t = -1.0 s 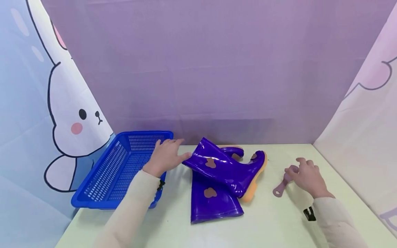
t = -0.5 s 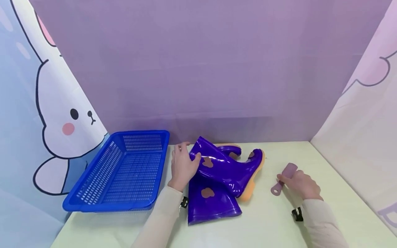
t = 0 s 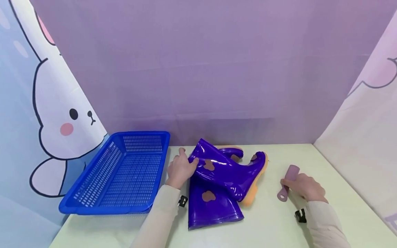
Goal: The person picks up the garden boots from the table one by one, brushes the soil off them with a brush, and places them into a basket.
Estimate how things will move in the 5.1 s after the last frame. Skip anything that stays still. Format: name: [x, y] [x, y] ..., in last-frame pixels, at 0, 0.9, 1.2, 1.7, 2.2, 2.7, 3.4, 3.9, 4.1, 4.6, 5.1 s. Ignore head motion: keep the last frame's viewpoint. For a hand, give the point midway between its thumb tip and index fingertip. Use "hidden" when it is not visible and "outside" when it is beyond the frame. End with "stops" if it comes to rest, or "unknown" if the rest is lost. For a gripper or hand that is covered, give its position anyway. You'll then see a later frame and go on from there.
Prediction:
purple rubber boot with orange sole: [226, 173] [226, 172] [227, 172] [230, 171] [231, 171] [232, 171] [233, 170] stops
mauve scrub brush: [288, 182] [292, 177] [293, 172] [295, 160] [290, 152] [270, 150] [250, 156] [238, 163] [235, 166] [234, 169] [236, 167]
brown mud patch: [209, 165] [210, 161] [211, 160] [214, 158] [218, 158] [218, 157] [222, 156] [223, 152] [224, 151] stops
left hand: [189, 154] [192, 149] [194, 148] [198, 146] [210, 148] [211, 151] [213, 150] stops
right hand: [288, 184] [291, 186] [293, 179] [296, 167] [289, 160] [274, 161] [257, 168] [244, 175] [242, 178] [241, 182] [243, 179]

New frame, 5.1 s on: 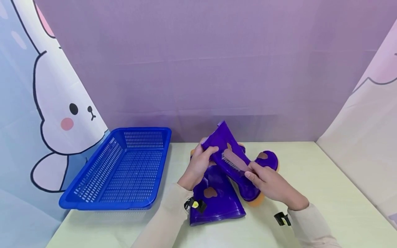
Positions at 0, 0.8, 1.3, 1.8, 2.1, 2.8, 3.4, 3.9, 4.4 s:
purple rubber boot with orange sole: [238, 165] [240, 160] [239, 155] stops
mauve scrub brush: [239, 163] [247, 156] [253, 151] [246, 151] [241, 148] [245, 150] [251, 149] [252, 147] [244, 153]
left hand: [217, 144] [215, 137] stops
right hand: [246, 176] [253, 170] [257, 165] [251, 164] [248, 160] [252, 164] [258, 160] [258, 159] [253, 165]

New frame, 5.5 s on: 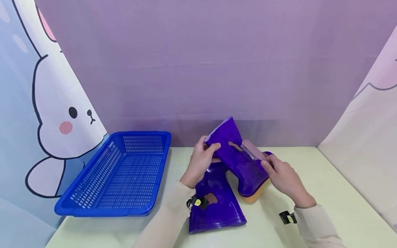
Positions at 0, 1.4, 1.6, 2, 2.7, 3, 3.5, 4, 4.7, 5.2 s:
mauve scrub brush: [257, 153] [245, 152] [247, 151] [251, 150] [249, 147] [246, 151] [258, 155] [264, 153] [265, 161] [275, 160]
brown mud patch: [235, 146] hidden hidden [234, 143] [229, 141] [227, 144] [240, 150] [246, 154] [246, 156] [255, 155]
right hand: [262, 165] [250, 163] [253, 162] [256, 160] [255, 160] [251, 164] [267, 168] [271, 165] [274, 171] [285, 171]

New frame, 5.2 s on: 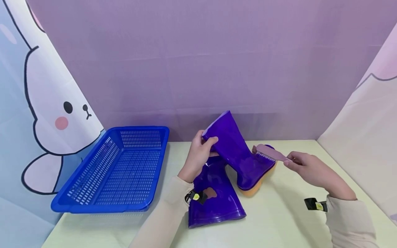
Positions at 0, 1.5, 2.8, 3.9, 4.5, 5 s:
purple rubber boot with orange sole: [238, 154] [238, 154] [237, 154] [237, 154] [238, 154] [248, 156]
mauve scrub brush: [274, 154] [275, 156] [287, 151] [294, 152] [279, 151] [287, 148]
brown mud patch: [254, 149] [256, 154] [267, 156] [297, 166] stops
left hand: [215, 136] [215, 136] [215, 136] [216, 135] [220, 138] [233, 146]
right hand: [283, 165] [284, 165] [291, 159] [297, 159] [283, 159] [291, 157]

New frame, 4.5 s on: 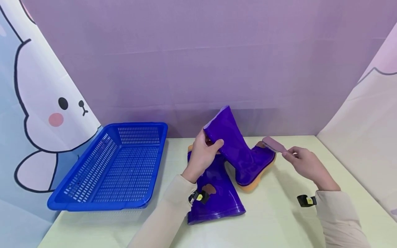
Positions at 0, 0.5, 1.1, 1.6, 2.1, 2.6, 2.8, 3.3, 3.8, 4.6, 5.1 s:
purple rubber boot with orange sole: [238, 150] [248, 152] [252, 153] [251, 149] [252, 149] [253, 152] [252, 152] stops
mauve scrub brush: [279, 147] [287, 144] [287, 144] [288, 144] [289, 143] [290, 143] [290, 148] [286, 168] [286, 175] [295, 169] [285, 160]
left hand: [220, 134] [233, 142] [243, 155] [235, 143] [236, 143] [233, 138] [230, 135] [230, 131] stops
right hand: [283, 155] [291, 153] [292, 153] [293, 152] [295, 152] [295, 152] [295, 157] [296, 179] [296, 187] [305, 182] [293, 170]

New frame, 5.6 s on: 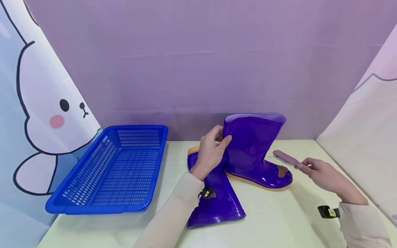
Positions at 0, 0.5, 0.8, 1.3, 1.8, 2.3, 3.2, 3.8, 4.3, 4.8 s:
mauve scrub brush: [290, 160] [294, 158] [289, 160] [284, 158] [282, 160] [294, 157] [285, 158] [293, 157] [285, 155] [284, 155]
left hand: [229, 134] [236, 143] [234, 142] [238, 144] [238, 144] [238, 140] stops
right hand: [296, 168] [300, 166] [297, 169] [291, 169] [288, 170] [299, 166] [292, 169] [299, 166] [291, 162] [290, 161]

